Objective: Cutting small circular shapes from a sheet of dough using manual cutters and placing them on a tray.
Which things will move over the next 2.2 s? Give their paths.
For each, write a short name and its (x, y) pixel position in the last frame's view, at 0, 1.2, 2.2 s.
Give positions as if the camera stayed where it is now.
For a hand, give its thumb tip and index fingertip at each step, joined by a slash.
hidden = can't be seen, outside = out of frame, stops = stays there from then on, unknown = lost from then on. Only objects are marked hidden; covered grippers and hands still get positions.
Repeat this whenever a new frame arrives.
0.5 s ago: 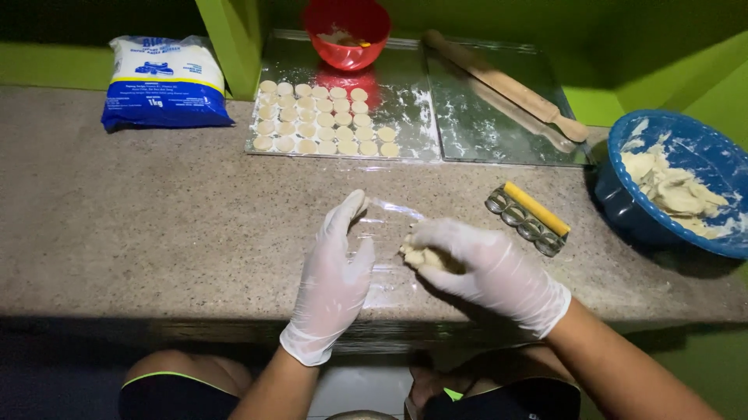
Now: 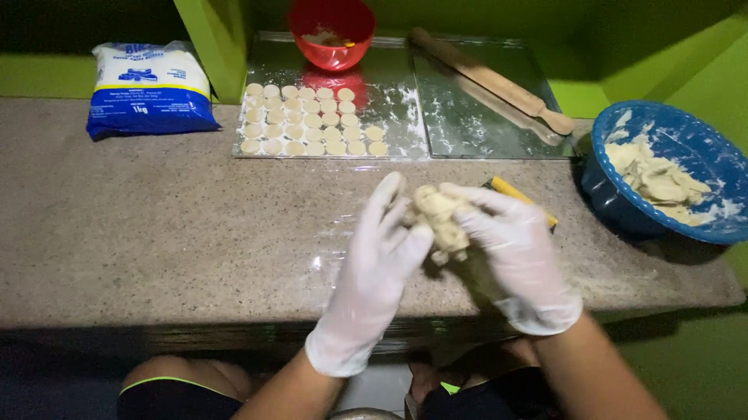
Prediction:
lump of pale dough: (441, 219) (527, 249) (363, 264)
left hand: (425, 226)/(398, 177) (312, 219)/(391, 184) (346, 201)/(356, 252)
right hand: (443, 211)/(437, 184) (518, 226)/(524, 186) (398, 362)/(432, 204)

